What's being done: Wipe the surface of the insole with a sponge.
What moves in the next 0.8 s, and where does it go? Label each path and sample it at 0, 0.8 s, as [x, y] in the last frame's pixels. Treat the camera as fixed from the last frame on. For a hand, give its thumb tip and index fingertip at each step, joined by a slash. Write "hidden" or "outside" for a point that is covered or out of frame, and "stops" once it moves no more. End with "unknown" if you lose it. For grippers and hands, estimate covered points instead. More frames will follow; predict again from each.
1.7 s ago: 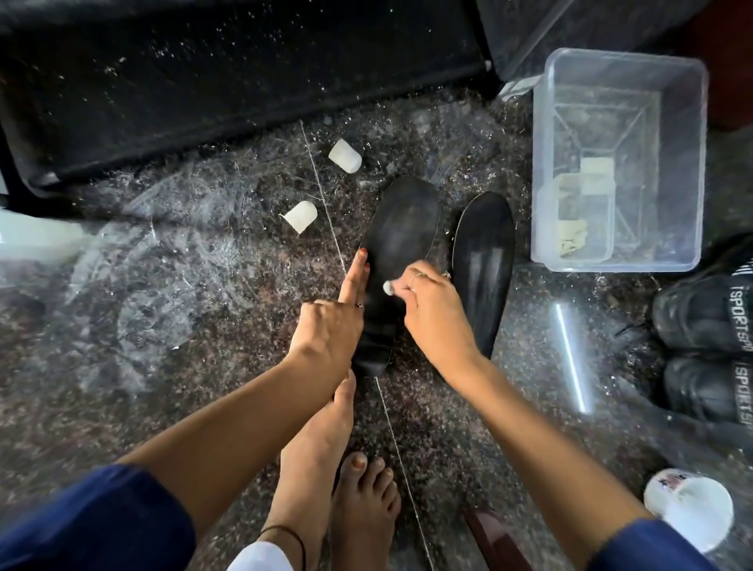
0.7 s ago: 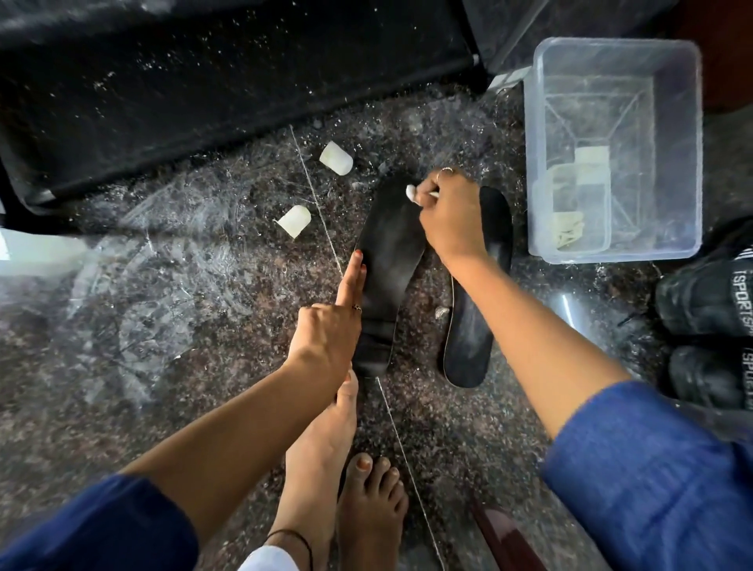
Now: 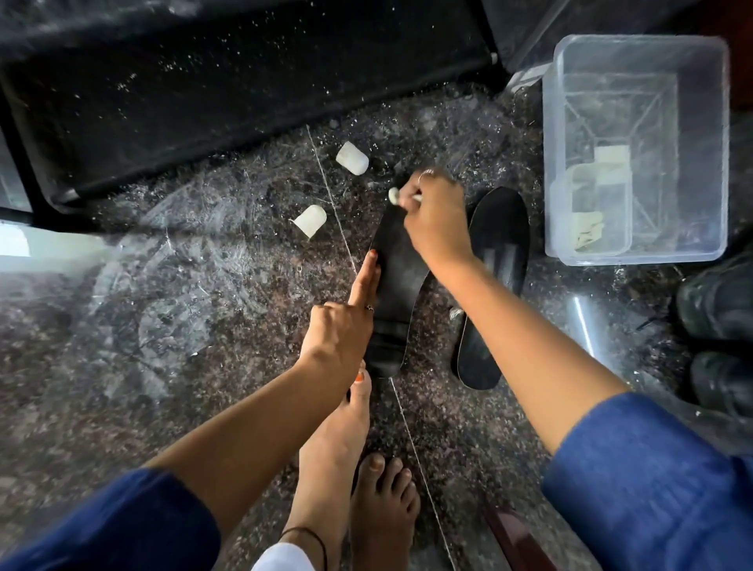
small white sponge piece: [395, 195] [408, 252]
right hand: [421, 207]/[406, 207] [431, 263]/[423, 264]

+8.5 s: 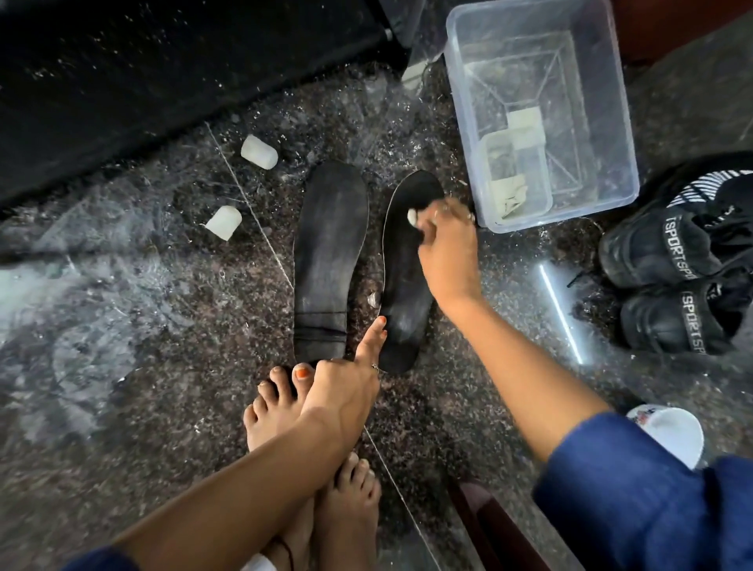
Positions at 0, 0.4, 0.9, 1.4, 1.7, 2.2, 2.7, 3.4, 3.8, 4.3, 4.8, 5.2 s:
small white sponge piece: [414, 218] [415, 250] [420, 223] [397, 323] [395, 310] [394, 285] [395, 285] [404, 300] [403, 315] [397, 351] [404, 320] [417, 244]
left hand: [348, 385]/[354, 335] [373, 391]/[385, 331] [387, 387]/[392, 321] [384, 379]/[381, 304] [383, 376]/[378, 300] [390, 353]/[383, 291] [388, 333]/[389, 265] stops
right hand: [439, 230]/[424, 223] [434, 259]/[427, 266] [445, 233]/[431, 233] [420, 324]/[406, 328] [414, 310]/[404, 318] [419, 290]/[407, 292] [410, 285]/[405, 289] [416, 299]/[415, 309] [419, 314]/[416, 323] [422, 352]/[405, 355] [418, 319]/[417, 330] [438, 251]/[427, 255]

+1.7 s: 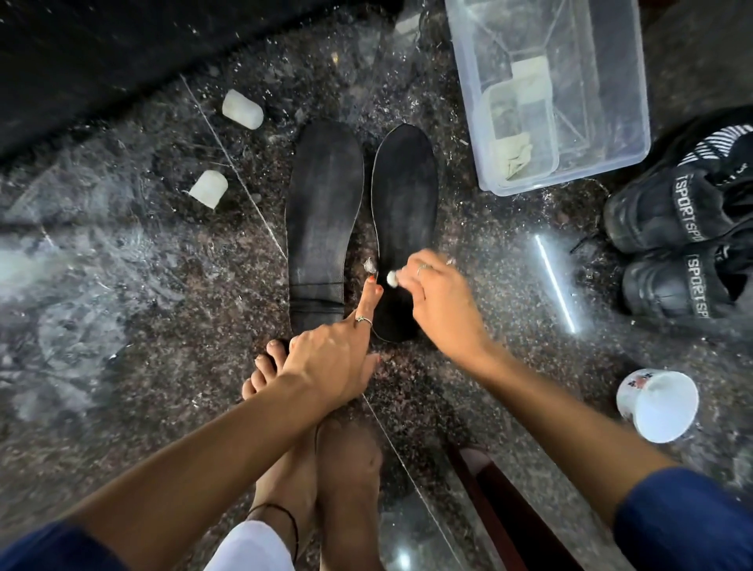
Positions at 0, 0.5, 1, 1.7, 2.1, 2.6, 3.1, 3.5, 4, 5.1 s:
small white sponge piece: [394, 279] [393, 253] [393, 254] [403, 268] [403, 284] [396, 321] [404, 289] [416, 210] [403, 280] [383, 325]
left hand: [383, 346]/[376, 269] [390, 323]/[382, 259] [388, 303]/[387, 232] [383, 305]/[386, 231] [383, 306]/[386, 233] [384, 305]/[387, 232] [384, 304]/[387, 233] [384, 305]/[387, 231] [382, 304]/[386, 231] [375, 310]/[386, 231]
right hand: [414, 279]/[403, 287] [418, 258]/[406, 260] [410, 253]/[404, 257] [416, 267]/[415, 278] [419, 283]/[416, 292] [422, 321]/[405, 325] [418, 288]/[417, 299] [438, 217]/[427, 221] [419, 280]/[415, 292] [407, 327]/[393, 329]

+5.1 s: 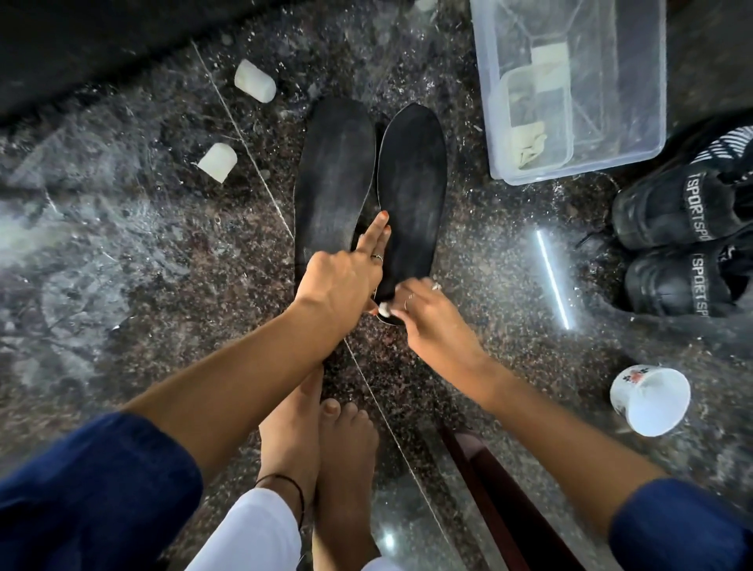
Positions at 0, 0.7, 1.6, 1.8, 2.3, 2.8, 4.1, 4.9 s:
small white sponge piece: [386, 310] [407, 256] [398, 209] [394, 183] [397, 176] [406, 226] [386, 148] [426, 151]
right hand: [410, 312]/[396, 314] [419, 255]/[419, 267] [414, 213]/[410, 223] [412, 190]/[408, 196] [418, 186]/[411, 191] [421, 231]/[417, 238] [414, 161]/[401, 163] [443, 164]/[431, 164]

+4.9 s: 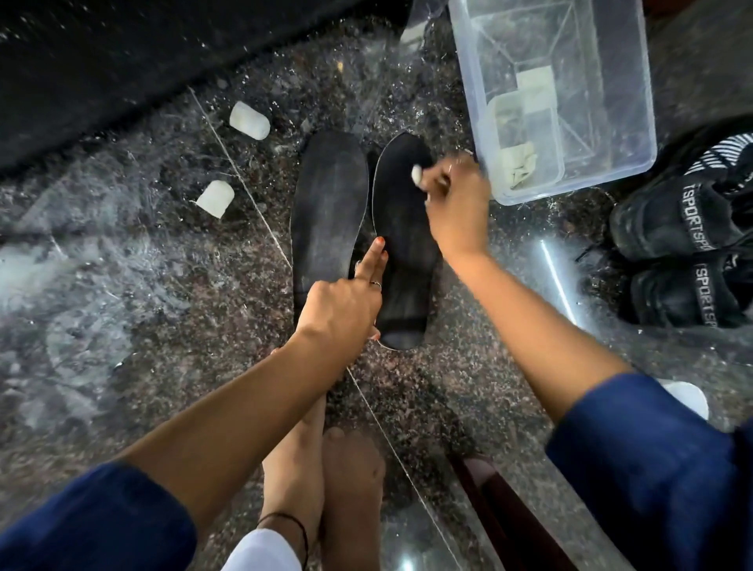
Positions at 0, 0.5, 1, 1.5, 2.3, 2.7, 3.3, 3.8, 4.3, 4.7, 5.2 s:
small white sponge piece: [419, 177] [419, 281] [412, 235] [401, 259] [388, 337] [401, 274] [407, 238] [398, 273] [398, 269] [408, 182] [405, 189]
right hand: [436, 188]/[424, 188] [430, 279]/[429, 297] [433, 242]/[424, 251] [420, 265]/[415, 274] [421, 346]/[398, 341] [424, 277]/[414, 282] [431, 248]/[419, 252] [415, 277]/[407, 284] [411, 269]/[410, 275] [429, 193]/[419, 191] [428, 197]/[416, 202]

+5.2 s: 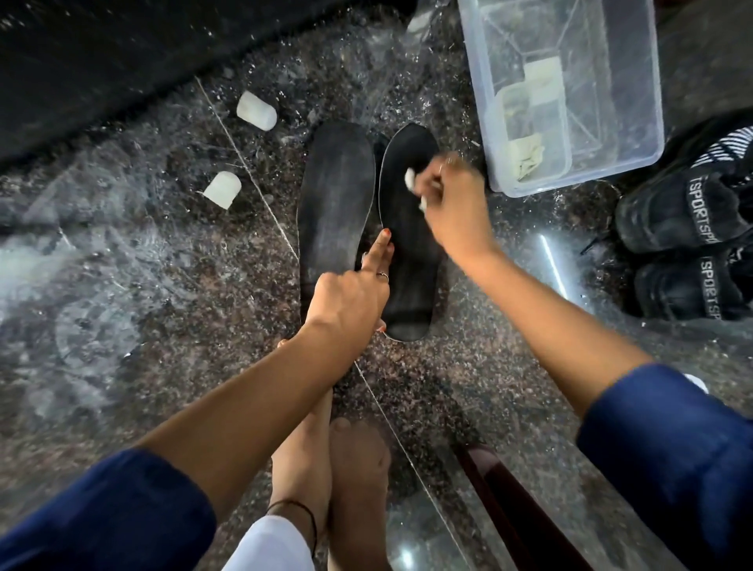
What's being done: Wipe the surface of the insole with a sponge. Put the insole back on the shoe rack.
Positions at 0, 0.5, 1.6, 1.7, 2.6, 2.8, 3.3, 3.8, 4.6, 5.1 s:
small white sponge piece: [412, 181] [388, 183] [401, 219] [402, 221] hidden hidden hidden [701, 49] [701, 49] outside
right hand: [435, 189]/[422, 194] [413, 189]/[404, 192] [424, 227]/[416, 231] [425, 230]/[416, 233] unknown

